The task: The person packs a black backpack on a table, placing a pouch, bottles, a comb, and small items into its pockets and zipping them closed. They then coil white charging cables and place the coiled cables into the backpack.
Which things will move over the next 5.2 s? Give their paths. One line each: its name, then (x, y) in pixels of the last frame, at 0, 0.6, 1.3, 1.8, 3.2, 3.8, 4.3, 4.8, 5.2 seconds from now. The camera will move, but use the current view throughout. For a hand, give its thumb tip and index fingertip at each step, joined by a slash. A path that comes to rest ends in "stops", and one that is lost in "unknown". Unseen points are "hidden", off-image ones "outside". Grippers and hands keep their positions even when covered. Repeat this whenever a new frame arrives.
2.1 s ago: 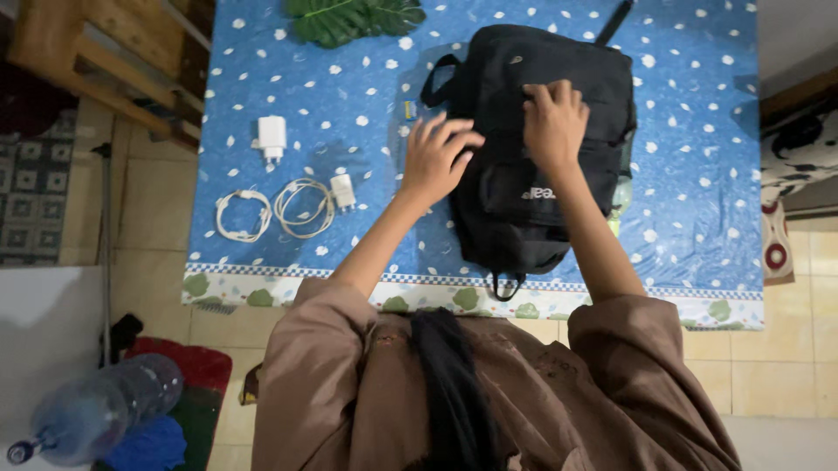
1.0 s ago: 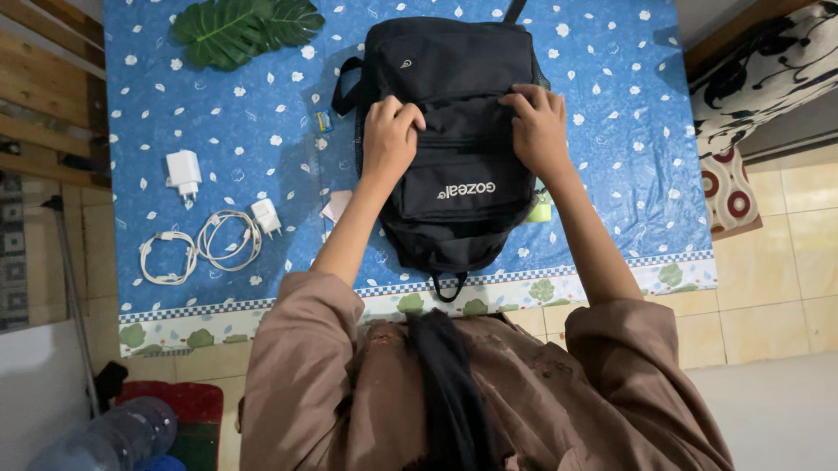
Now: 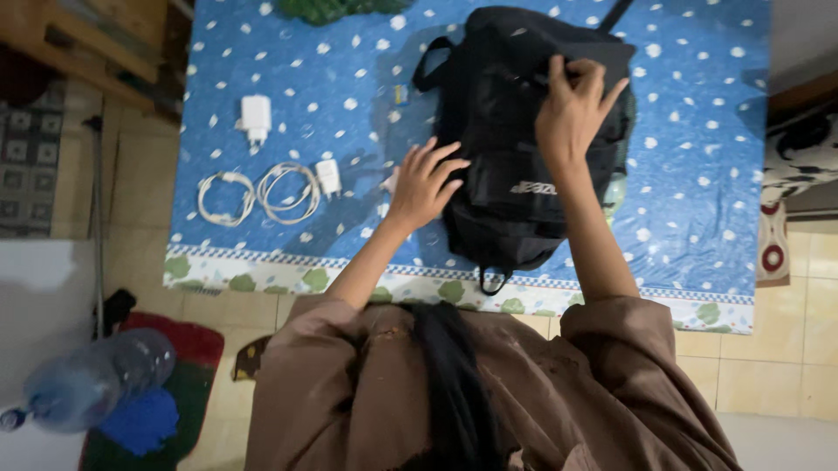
black Gozeal backpack: (537, 136) (531, 144) (531, 144) (531, 144) (583, 131) (575, 133) (573, 137) (577, 131) (554, 130)
small white charger plug: (327, 177) (318, 186) (330, 169) (400, 166) (617, 116) (641, 86) hidden hidden hidden
left hand: (458, 182)/(462, 164) (328, 203)/(300, 173) (323, 184)/(305, 163) (377, 148)/(380, 148) (620, 72)/(627, 61) (643, 53)/(636, 50) (634, 64)/(629, 64) (581, 99)/(598, 85) (398, 158)/(399, 146)
right hand: (560, 83)/(555, 57) (399, 145)/(390, 126) (331, 178)/(334, 159) (404, 180)/(412, 168) (614, 128)/(634, 103) (625, 84)/(630, 81) (632, 100)/(642, 105) (621, 97)/(649, 90) (508, 116)/(533, 75)

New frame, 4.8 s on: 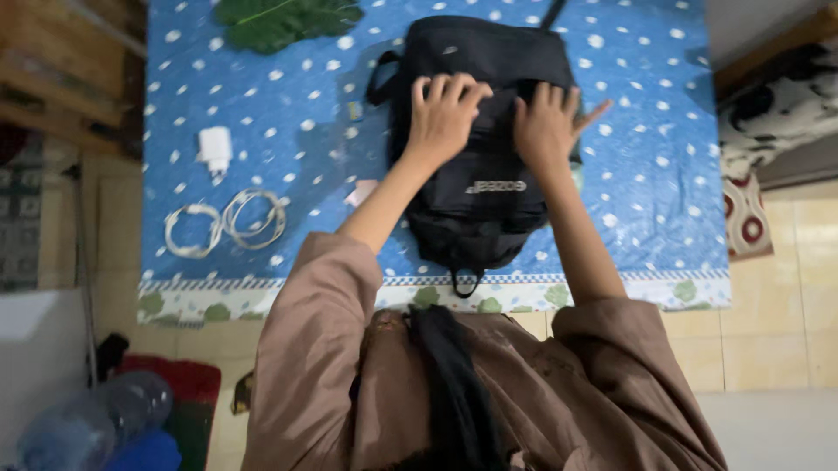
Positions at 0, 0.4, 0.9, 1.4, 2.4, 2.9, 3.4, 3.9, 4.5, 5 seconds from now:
black Gozeal backpack: (484, 137) (458, 141) (458, 141) (458, 141) (458, 141) (462, 149) (461, 153) (458, 145) (429, 158) (429, 158)
large white charger plug: (215, 147) (215, 147) (215, 147) (257, 151) (478, 143) (499, 123) (495, 93) hidden hidden hidden
left hand: (473, 108)/(484, 93) (312, 189)/(310, 178) (218, 180)/(168, 159) (217, 174)/(198, 163) (447, 144)/(447, 143) (464, 98)/(476, 85) (457, 94)/(487, 70) (456, 127)/(469, 91) (300, 221)/(291, 204) (239, 261)/(218, 241)
right hand: (519, 99)/(545, 88) (410, 134)/(424, 91) (290, 204)/(290, 159) (242, 189)/(241, 152) (464, 141)/(484, 117) (493, 133)/(508, 102) (490, 96)/(508, 85) (504, 91)/(504, 87) (396, 131)/(389, 125) (256, 241)/(230, 226)

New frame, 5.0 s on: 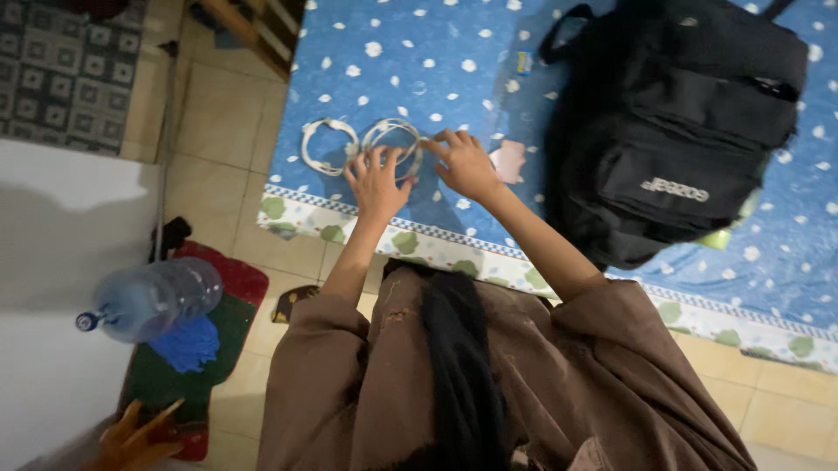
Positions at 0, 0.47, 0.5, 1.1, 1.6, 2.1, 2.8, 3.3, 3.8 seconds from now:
loosely coiled white charging cable: (392, 147) (401, 154) (403, 153) (516, 122) (500, 144) (483, 134) (490, 133) (509, 143) (507, 142)
left hand: (412, 180)/(401, 155) (405, 176)/(405, 169) (405, 173)/(406, 167) (420, 111)/(414, 85) (486, 123)/(488, 108) (459, 108)/(461, 96) (462, 118)/(445, 99) (457, 104)/(463, 98) (469, 105)/(461, 81)
right hand: (440, 166)/(423, 143) (431, 163)/(424, 151) (432, 162)/(426, 151) (557, 109)/(551, 108) (533, 135)/(522, 125) (553, 127)/(542, 117) (580, 108)/(567, 111) (538, 132)/(544, 134) (536, 132)/(532, 147)

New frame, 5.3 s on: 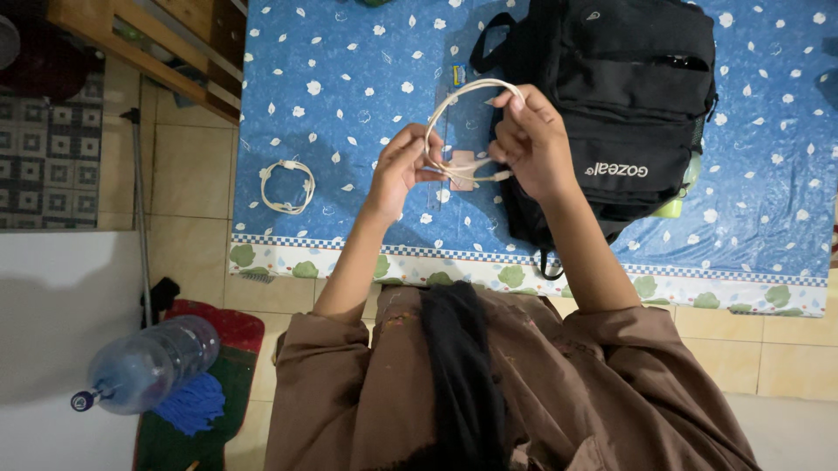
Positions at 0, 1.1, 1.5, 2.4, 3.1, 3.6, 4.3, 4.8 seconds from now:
loosely coiled white charging cable: (471, 131) (421, 121) (438, 121) (418, 135) (405, 141) (420, 147) (441, 143) (423, 151)
left hand: (415, 140)/(433, 146) (409, 140)/(412, 134) (445, 154)/(448, 136) (391, 162)/(397, 114) (359, 137)/(377, 170) (392, 150)/(402, 178) (407, 143)/(421, 149) (392, 130)/(406, 138)
right hand: (516, 98)/(501, 107) (474, 157)/(483, 144) (461, 161)/(469, 146) (459, 147)/(461, 138) (433, 165)/(431, 149) (427, 173)/(426, 159) (451, 161)/(440, 151) (433, 193)/(431, 187)

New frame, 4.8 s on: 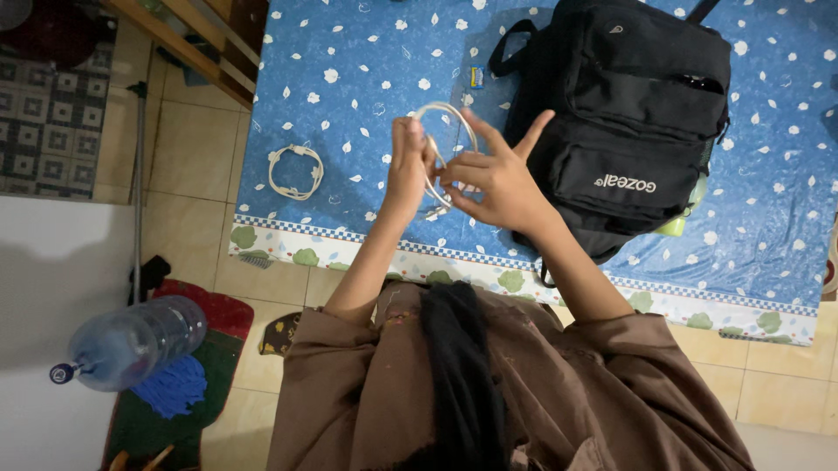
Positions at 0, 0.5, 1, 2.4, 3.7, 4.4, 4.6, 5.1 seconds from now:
loosely coiled white charging cable: (443, 148) (459, 146) (457, 146) (439, 164) (444, 145) (449, 167) (450, 153) (431, 147)
left hand: (413, 124)/(425, 134) (446, 146)/(435, 111) (429, 135)/(437, 102) (445, 154)/(442, 125) (468, 176)/(449, 131) (447, 161)/(452, 149) (441, 147)/(413, 113) (380, 124)/(384, 113)
right hand: (449, 191)/(448, 184) (478, 153)/(492, 121) (487, 141)/(489, 111) (467, 156)/(471, 149) (469, 144)/(460, 130) (481, 144)/(468, 160) (497, 122)/(468, 148) (479, 139)/(475, 128)

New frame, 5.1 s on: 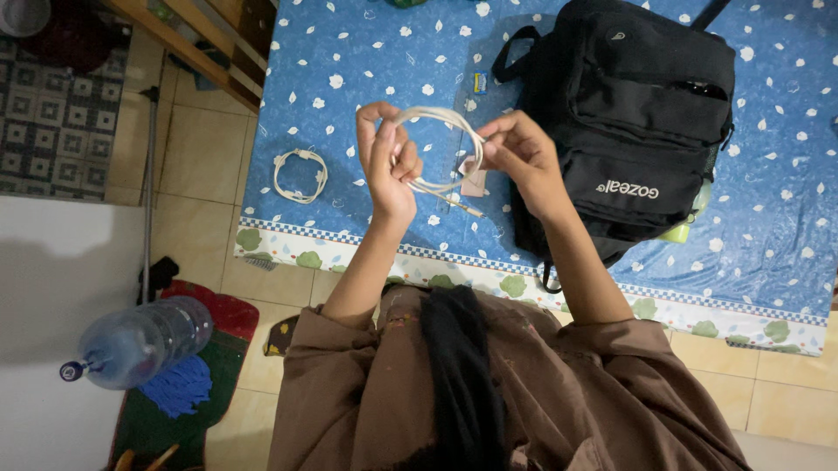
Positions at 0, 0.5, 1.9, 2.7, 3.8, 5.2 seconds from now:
black Gozeal backpack: (627, 132) (627, 132) (627, 132) (627, 132) (627, 132) (658, 112)
loosely coiled white charging cable: (439, 152) (443, 151) (416, 125) (450, 161) (725, 136) (740, 65)
left hand: (389, 128)/(393, 117) (397, 117)/(407, 120) (350, 118)/(365, 115) (412, 149)/(413, 150) (703, 104)/(707, 83) (746, 46)/(757, 46)
right hand: (487, 144)/(482, 134) (474, 154)/(474, 149) (473, 191)/(478, 165) (483, 153)/(470, 132) (771, 119)/(746, 126) (785, 35)/(790, 42)

